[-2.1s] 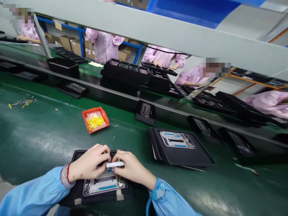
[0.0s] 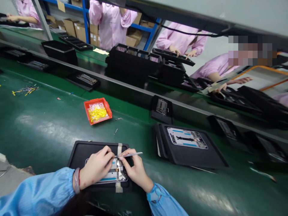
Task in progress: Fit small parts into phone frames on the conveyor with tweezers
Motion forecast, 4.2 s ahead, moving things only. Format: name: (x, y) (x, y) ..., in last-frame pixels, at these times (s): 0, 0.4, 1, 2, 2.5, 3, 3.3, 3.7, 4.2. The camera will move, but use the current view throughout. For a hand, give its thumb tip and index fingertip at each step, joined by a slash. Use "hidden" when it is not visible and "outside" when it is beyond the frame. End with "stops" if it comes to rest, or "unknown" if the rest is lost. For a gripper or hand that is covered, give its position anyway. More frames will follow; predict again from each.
left hand: (109, 158)/(112, 160) (109, 159)/(112, 161) (113, 164)/(114, 162) (113, 166)/(114, 162) (111, 164)/(114, 161) stops

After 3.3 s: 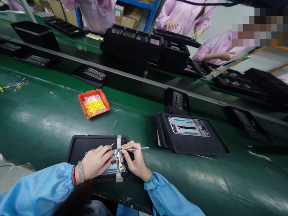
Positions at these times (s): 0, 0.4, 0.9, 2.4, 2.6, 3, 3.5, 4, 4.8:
silver tweezers: (134, 149) (133, 150) (134, 150) (133, 151) (133, 151) (131, 151) (149, 151) (131, 148) (129, 149)
left hand: (112, 156)/(114, 153) (112, 156)/(114, 154) (111, 156)/(114, 153) (109, 155)/(114, 154) (109, 155)/(114, 154) (109, 156)/(114, 153) (112, 157)/(115, 154) (108, 152)/(110, 153) (107, 150)/(111, 153)
right hand: (125, 150)/(127, 150) (124, 150)/(126, 151) (124, 150)/(126, 151) (123, 151)/(124, 151) (123, 151)/(123, 151) (122, 151)/(123, 151) (132, 149)/(135, 149) (122, 151)/(125, 148) (120, 150)/(123, 149)

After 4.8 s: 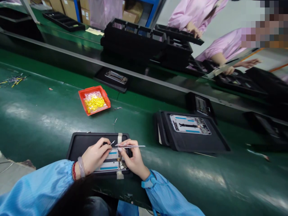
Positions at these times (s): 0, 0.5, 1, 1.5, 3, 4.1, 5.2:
silver tweezers: (130, 146) (130, 147) (129, 148) (130, 149) (131, 150) (132, 151) (126, 154)
left hand: (107, 147)/(111, 150) (108, 147)/(111, 150) (105, 152)/(109, 152) (103, 155)/(111, 153) (106, 150)/(111, 151) (109, 148)/(109, 149) (109, 149)/(111, 150)
right hand: (121, 148)/(124, 147) (120, 149)/(122, 147) (118, 149)/(116, 149) (118, 149)/(117, 149) (120, 149)/(118, 148) (123, 149)/(123, 151) (121, 152)/(116, 153)

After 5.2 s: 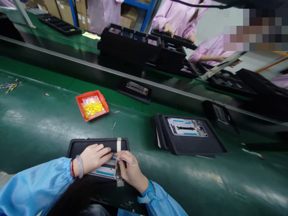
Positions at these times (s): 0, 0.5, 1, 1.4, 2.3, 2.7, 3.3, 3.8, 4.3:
silver tweezers: (126, 160) (126, 158) (126, 154) (141, 148) (141, 164) (131, 160) (136, 160) stops
taped black tray with phone frame: (98, 162) (98, 162) (98, 162) (98, 162) (98, 158) (96, 155) (100, 162) stops
left hand: (108, 155)/(110, 155) (108, 155)/(110, 155) (107, 153)/(110, 155) (108, 151)/(110, 152) (100, 151)/(111, 152) (99, 150)/(111, 150) (100, 150)/(111, 151) stops
right hand: (120, 158)/(116, 159) (120, 157)/(117, 157) (121, 155)/(118, 155) (131, 148)/(133, 147) (141, 165)/(137, 166) (130, 162)/(129, 164) (132, 161)/(133, 164) stops

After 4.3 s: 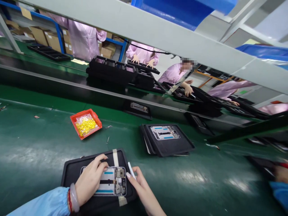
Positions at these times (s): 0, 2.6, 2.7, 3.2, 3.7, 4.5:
silver tweezers: (132, 171) (120, 103) (120, 103) (100, 169) (107, 150) (113, 131)
taped black tray with phone frame: (98, 181) (108, 103) stops
black tray with phone frame: (137, 109) (135, 108) (131, 107) (121, 135) (115, 149) (107, 168)
left hand: (99, 167)/(107, 168) (69, 130)/(73, 127) (69, 131)/(73, 127) (68, 131)/(72, 128) (69, 132)/(73, 129) (76, 138)/(80, 133)
right hand: (129, 172)/(131, 176) (121, 104)/(123, 102) (120, 103)/(122, 102) (110, 157)/(104, 154) unknown

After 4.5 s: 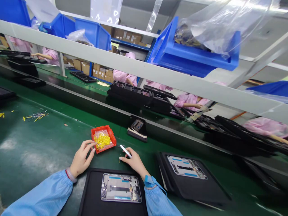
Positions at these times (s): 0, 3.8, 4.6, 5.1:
silver tweezers: (126, 151) (110, 152) (115, 127) (127, 149)
left hand: (93, 150)/(96, 145) (105, 151)/(112, 149) (94, 140)/(95, 141) (95, 143)/(95, 143)
right hand: (121, 159)/(123, 156) (115, 154)/(109, 149) (110, 132)/(109, 132) unknown

